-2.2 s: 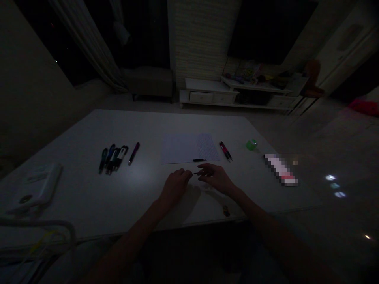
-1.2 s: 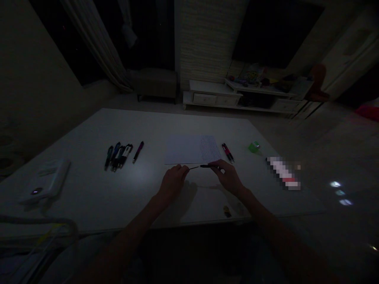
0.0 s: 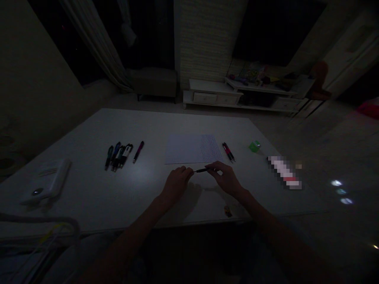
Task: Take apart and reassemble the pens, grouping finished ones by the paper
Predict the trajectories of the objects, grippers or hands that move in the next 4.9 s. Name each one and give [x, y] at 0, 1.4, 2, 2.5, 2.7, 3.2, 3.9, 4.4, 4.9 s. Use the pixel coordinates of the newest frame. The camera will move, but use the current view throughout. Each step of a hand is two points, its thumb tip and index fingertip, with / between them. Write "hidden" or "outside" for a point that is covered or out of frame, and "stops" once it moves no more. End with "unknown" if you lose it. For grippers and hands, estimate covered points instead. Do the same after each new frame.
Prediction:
red and black pen: [194, 171] [194, 173] [194, 174] [193, 178] [194, 179] [198, 183] [232, 154] [234, 153] [217, 150]
black grip section of the red pen: [202, 170] [200, 172] [199, 174] [198, 178] [199, 179] [209, 173] [223, 165] [223, 163] [215, 161]
right hand: [209, 171]/[205, 168] [205, 168]/[207, 181] [203, 172]/[205, 184] [200, 179]/[201, 183] [202, 177]/[204, 187] [201, 190]/[198, 194] [242, 144]/[236, 158] [246, 144]/[239, 156] [209, 148]/[206, 152]

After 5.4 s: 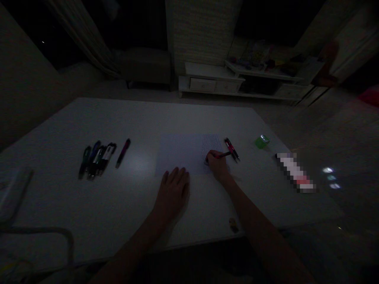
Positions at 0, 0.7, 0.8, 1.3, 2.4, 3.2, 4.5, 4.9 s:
red and black pen: [221, 155] [226, 152] [224, 150] [245, 142] [254, 156] [235, 167] [235, 152] [235, 152]
black grip section of the red pen: [208, 160] [212, 159] [218, 161] hidden hidden hidden hidden hidden
white pen barrel with black clip: [108, 154] [108, 154] [108, 154] [108, 154] [108, 154] [106, 151] [192, 179] [190, 181]
black grip section of the white pen: [102, 166] [102, 166] [102, 166] [102, 166] hidden hidden [200, 177] [197, 175]
left hand: [187, 185]/[191, 174] [187, 185]/[190, 174] [187, 185]/[189, 174] [184, 183]/[188, 172] [106, 159]/[103, 162] [110, 159]/[109, 164] [191, 187]/[194, 181] [189, 182]/[190, 190]
right hand: [209, 156]/[208, 159] [214, 152]/[213, 147] [219, 149]/[223, 141] [242, 146]/[242, 138] [246, 155]/[243, 151] [227, 165]/[224, 163] [206, 173]/[211, 185] [204, 174]/[206, 186]

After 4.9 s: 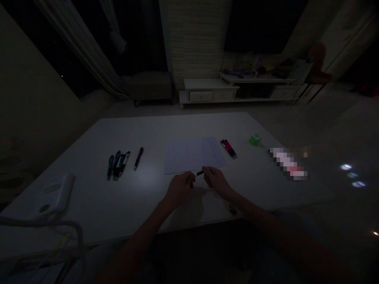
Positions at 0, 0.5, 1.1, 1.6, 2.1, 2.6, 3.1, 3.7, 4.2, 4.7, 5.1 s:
white pen barrel with black clip: [194, 176] [192, 173] [193, 175] [193, 176] [189, 170] [194, 173] [182, 173] [187, 179] stops
black grip section of the white pen: [200, 173] [199, 173] [200, 175] [200, 174] [207, 166] [203, 170] stops
thin pen ink refill: hidden hidden hidden hidden [198, 169] [197, 172] [192, 171] [195, 178] [197, 180] [199, 180] [202, 177]
left hand: [192, 176]/[194, 183] [190, 177]/[192, 175] [192, 178]/[194, 176] [192, 178]/[194, 177] [189, 174]/[191, 175] [194, 177]/[198, 171] [182, 175]/[183, 177] [187, 181]/[187, 183] [187, 183]/[188, 185] [191, 184]/[191, 185] [187, 184]/[189, 183]
right hand: [204, 168]/[206, 178] [202, 171]/[203, 175] [202, 171]/[202, 175] [203, 173]/[204, 173] [210, 168]/[209, 165] [206, 171]/[205, 169] [208, 170]/[208, 169] [203, 178]/[203, 177] [208, 172]/[207, 173] [209, 181]/[208, 181] [213, 178]/[213, 178]

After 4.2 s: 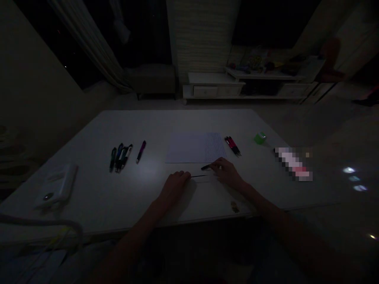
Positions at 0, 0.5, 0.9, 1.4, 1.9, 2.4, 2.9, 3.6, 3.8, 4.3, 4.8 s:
white pen barrel with black clip: [189, 177] [192, 177] [189, 177] [193, 173] [190, 176] [195, 176] [183, 170] [194, 176] [195, 176] [189, 172] [190, 174]
thin pen ink refill: [198, 176] [201, 176] [204, 173] [206, 174] [206, 174] [204, 172] [208, 171] [202, 174] [201, 175] [195, 170] [196, 173]
left hand: [189, 179]/[189, 181] [192, 179]/[193, 180] [189, 179]/[190, 178] [194, 179]/[200, 173] [149, 177]/[150, 177] [196, 180]/[197, 174] [187, 171]/[186, 170] [194, 179]/[195, 177] [196, 180]/[200, 175] [189, 175]/[190, 176] [190, 177]/[190, 178]
right hand: [210, 169]/[209, 169] [211, 178]/[210, 177] [216, 175]/[215, 175] [228, 165]/[227, 165] [252, 167]/[250, 166] [209, 176]/[210, 175] [216, 171]/[215, 173] [210, 175]/[209, 175] [206, 176]/[205, 176] [211, 171]/[211, 167] [206, 173]/[203, 172]

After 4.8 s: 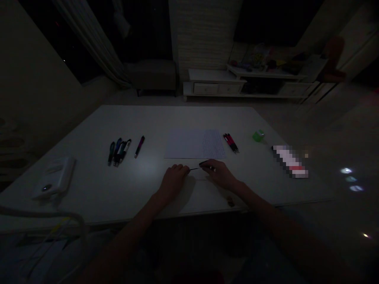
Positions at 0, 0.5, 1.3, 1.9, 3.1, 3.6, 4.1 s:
black grip section of the white pen: [204, 163] [203, 163] [203, 163] [204, 163] [199, 171] stops
left hand: [187, 173]/[188, 173] [187, 174]/[188, 174] [187, 174]/[188, 174] [188, 173]/[188, 174] [192, 175]/[193, 171] stops
right hand: [204, 169]/[200, 168] [203, 169]/[200, 169] [203, 170]/[200, 169] [208, 164]/[205, 159] [200, 173]/[199, 172] [201, 168]/[203, 179] [203, 167]/[207, 177]

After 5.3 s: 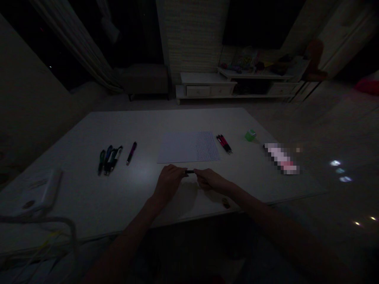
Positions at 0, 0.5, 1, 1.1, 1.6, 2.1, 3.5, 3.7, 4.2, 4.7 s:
white pen barrel with black clip: [187, 172] [192, 173] [221, 151] [229, 149] [234, 141] [233, 143] [215, 154] [213, 155] [217, 143] [231, 138]
black grip section of the white pen: [191, 171] [202, 165] [212, 159] [215, 157] [223, 157] [220, 159] [204, 160] [203, 160] [212, 158] hidden
left hand: [187, 174]/[188, 171] [189, 177]/[190, 173] [185, 174]/[183, 160] [186, 176]/[184, 165] [186, 184]/[188, 174] [186, 185]/[189, 175] [187, 184]/[190, 175] [187, 184]/[190, 176] [186, 184]/[189, 175] [183, 176]/[186, 168]
right hand: [195, 168]/[204, 180] [194, 176]/[195, 176] [210, 159]/[212, 157] [215, 154]/[218, 154] [240, 134]/[235, 149] [239, 136]/[234, 150] [204, 157]/[203, 161] [204, 156]/[202, 161] [208, 148]/[209, 142] [230, 142]/[231, 137]

